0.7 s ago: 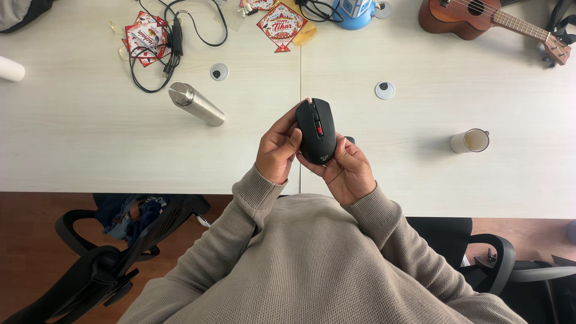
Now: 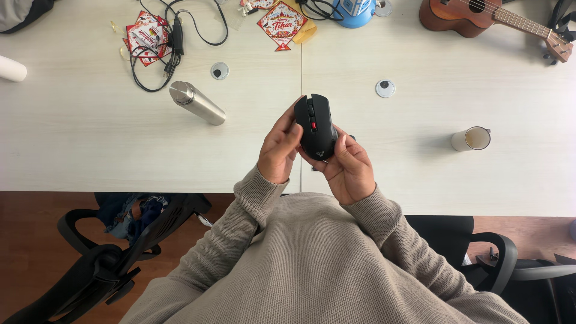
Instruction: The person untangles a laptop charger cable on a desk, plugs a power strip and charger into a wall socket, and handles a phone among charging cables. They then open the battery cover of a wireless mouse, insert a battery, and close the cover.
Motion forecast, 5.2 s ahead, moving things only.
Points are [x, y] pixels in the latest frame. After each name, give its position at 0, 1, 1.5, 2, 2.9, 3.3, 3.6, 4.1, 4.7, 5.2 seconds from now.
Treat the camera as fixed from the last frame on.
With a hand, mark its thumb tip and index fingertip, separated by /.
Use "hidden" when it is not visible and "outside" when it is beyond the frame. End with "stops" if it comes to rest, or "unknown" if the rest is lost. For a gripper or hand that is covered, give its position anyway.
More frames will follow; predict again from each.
black wireless mouse with red button: [315, 127] [311, 132] [278, 121] [271, 128] [281, 114] [284, 115] [286, 115] [284, 117] [283, 119] [292, 111]
black L-shaped battery cover: hidden hidden [321, 165] [318, 165] [306, 144] [306, 143] [305, 142] [319, 137] [330, 141] [367, 126]
left hand: [298, 127]/[302, 101] [291, 130]/[311, 109] [254, 113]/[282, 100] [245, 117]/[274, 109] [255, 112]/[278, 96] [257, 113]/[282, 98] [260, 114]/[285, 99] [258, 114]/[281, 97] [254, 119]/[280, 102] [266, 122]/[299, 96]
right hand: [345, 134]/[320, 124] [301, 165]/[335, 128] [339, 145]/[339, 137] [326, 170]/[314, 161] [302, 155]/[306, 140] [303, 157]/[303, 142] [300, 159]/[301, 142] [314, 150]/[320, 129] [353, 134]/[328, 118] [392, 124]/[368, 110]

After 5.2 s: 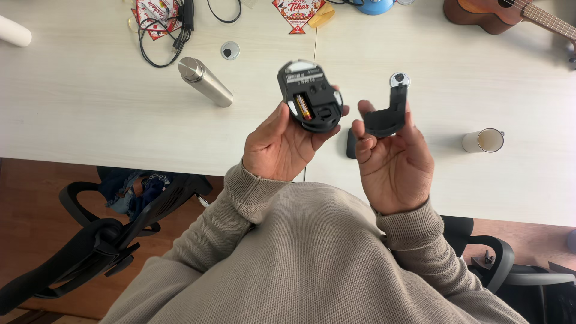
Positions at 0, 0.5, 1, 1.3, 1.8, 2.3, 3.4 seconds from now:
black L-shaped battery cover: [387, 117] [387, 121] [382, 124] [362, 134] [328, 139] [326, 138] [325, 133]
left hand: [281, 104]/[318, 79] [283, 104]/[321, 81] [297, 124]/[300, 67] [289, 116]/[306, 67] [291, 118]/[313, 73] [294, 122]/[318, 77] [301, 131]/[320, 80]
right hand: [414, 117]/[390, 100] [416, 122]/[389, 110] [411, 127]/[390, 115] [370, 155]/[371, 138] [318, 157]/[338, 146] [316, 154]/[333, 143] [336, 141]/[334, 138]

